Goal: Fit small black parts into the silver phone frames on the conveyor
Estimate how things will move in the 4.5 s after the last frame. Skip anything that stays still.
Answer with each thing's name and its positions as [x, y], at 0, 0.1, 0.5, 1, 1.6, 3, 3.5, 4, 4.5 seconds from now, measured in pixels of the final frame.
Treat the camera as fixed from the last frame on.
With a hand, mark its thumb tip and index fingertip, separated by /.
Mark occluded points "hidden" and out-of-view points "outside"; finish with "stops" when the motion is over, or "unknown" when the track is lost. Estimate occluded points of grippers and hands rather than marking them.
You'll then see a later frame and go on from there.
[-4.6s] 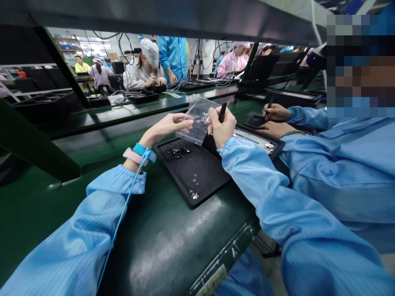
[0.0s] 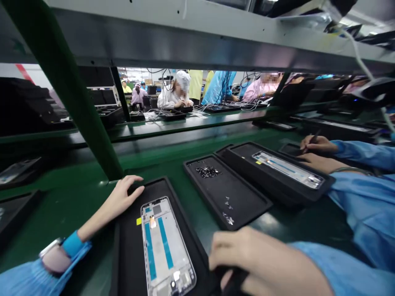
black tweezers: hidden hidden [220, 161] [217, 166] [216, 166] [182, 171] [179, 175] [179, 184] [179, 193]
black tray with silver phone frame: [164, 243] [164, 240] [187, 231] [188, 238] stops
small black part: hidden hidden hidden hidden hidden [166, 182] [165, 182] [171, 193] [169, 201]
left hand: [141, 184]/[141, 179] [144, 187]/[144, 182] [156, 183]/[159, 181] [158, 185]/[160, 181] [157, 186]/[161, 181] [166, 183]/[168, 187] [165, 186]/[167, 189] [161, 198]/[166, 196] [162, 204]/[169, 202]

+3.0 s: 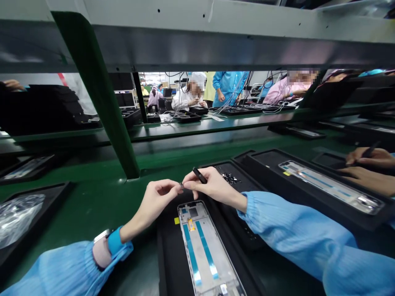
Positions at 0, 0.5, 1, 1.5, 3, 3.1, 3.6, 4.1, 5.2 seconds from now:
black tweezers: [199, 176] [196, 180] [195, 189] [195, 198] [191, 186] [193, 185] [190, 187] [200, 182] [194, 183]
small black part: [182, 186] [182, 186] [186, 197] [184, 205] hidden hidden hidden hidden hidden
left hand: [183, 187]/[184, 191] [181, 190]/[183, 193] [176, 201]/[181, 199] [177, 208]/[183, 206] [178, 210]/[186, 212] [179, 209]/[187, 211] [180, 210]/[187, 212] [173, 206]/[181, 209] [176, 207]/[184, 206]
right hand: [183, 185]/[182, 186] [186, 187]/[185, 189] [189, 194]/[188, 198] [190, 202]/[189, 205] [192, 203]/[190, 205] [192, 203]/[189, 205] [190, 204]/[189, 205] [186, 182]/[188, 188] [185, 191]/[188, 193]

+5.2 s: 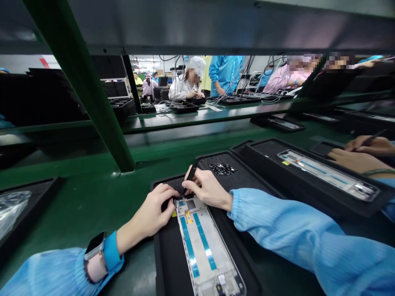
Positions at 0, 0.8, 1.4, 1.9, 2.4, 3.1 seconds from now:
black tweezers: [191, 175] [190, 177] [195, 168] [198, 165] [195, 170] [261, 148]
black tray with silver phone frame: [204, 243] [204, 243] [203, 246] [176, 187] [153, 139] [152, 138]
left hand: [172, 199]/[181, 199] [173, 200]/[182, 199] outside/[217, 290] [179, 224]/[180, 215] [149, 156]/[153, 150] [211, 231]/[226, 204]
right hand: [182, 184]/[185, 185] [182, 186]/[186, 188] [186, 172]/[190, 173] [186, 169]/[190, 171] [184, 175]/[188, 177] [259, 144]/[257, 153]

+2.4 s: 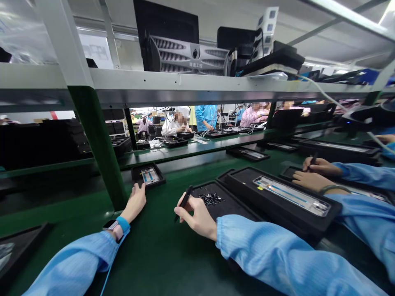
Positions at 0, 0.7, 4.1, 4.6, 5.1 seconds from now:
black tweezers: [185, 202] [221, 181] hidden hidden hidden
left hand: [144, 193]/[148, 187] [205, 271]/[215, 236] unknown
right hand: [175, 208]/[179, 210] [218, 178]/[220, 184] outside unknown

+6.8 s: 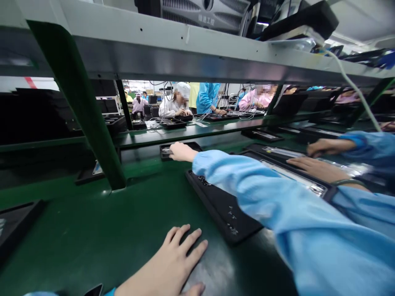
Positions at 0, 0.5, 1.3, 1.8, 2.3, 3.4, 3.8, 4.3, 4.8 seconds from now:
black tweezers: hidden hidden hidden [211, 160] [209, 166] [209, 168] [210, 164] [166, 195] [165, 202]
black tray with silver phone frame: [179, 150] [178, 151] [171, 255] [187, 247] [182, 261] stops
small black part: hidden hidden hidden hidden hidden hidden [204, 165] [153, 212] [156, 218]
left hand: [203, 286]/[211, 243] [204, 272]/[210, 242] [148, 195]/[149, 185] [160, 202]/[162, 195] [160, 203]/[163, 195] [160, 203]/[164, 195] [160, 201]/[164, 196] [158, 214]/[161, 216] [155, 215]/[159, 225]
right hand: [170, 159]/[173, 156] [156, 162]/[158, 157] [229, 287]/[223, 293] [211, 166]/[210, 167] [207, 170]/[207, 171] [207, 170]/[205, 171] [206, 168]/[204, 169] [154, 211]/[152, 212] [157, 213]/[158, 216]

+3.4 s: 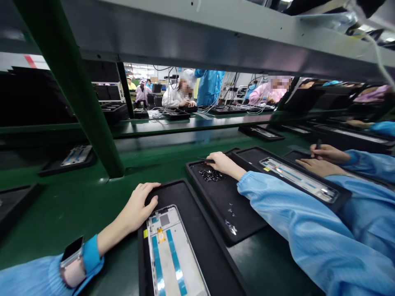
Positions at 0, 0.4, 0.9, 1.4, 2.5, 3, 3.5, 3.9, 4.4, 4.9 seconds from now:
black tweezers: [210, 161] [212, 157] [163, 187] [162, 194] [162, 204] [161, 206] [160, 211] [159, 215] [160, 205] [161, 195]
small black part: hidden [206, 159] [149, 203] [151, 210] hidden hidden hidden hidden hidden hidden
left hand: [157, 194]/[161, 186] [157, 192]/[161, 187] [153, 206]/[157, 207] [150, 206]/[154, 216] [153, 212]/[158, 216] [146, 218]/[154, 214] [146, 218]/[154, 215] [144, 220]/[155, 214] [146, 217]/[157, 214] [147, 219]/[157, 218]
right hand: [208, 163]/[206, 164] [207, 161]/[205, 162] [149, 202]/[147, 203] [153, 204]/[154, 208] [163, 210]/[158, 211] [164, 213]/[160, 212] [164, 214]/[161, 213] [164, 216]/[161, 213] [163, 211]/[161, 213] [164, 209]/[162, 212]

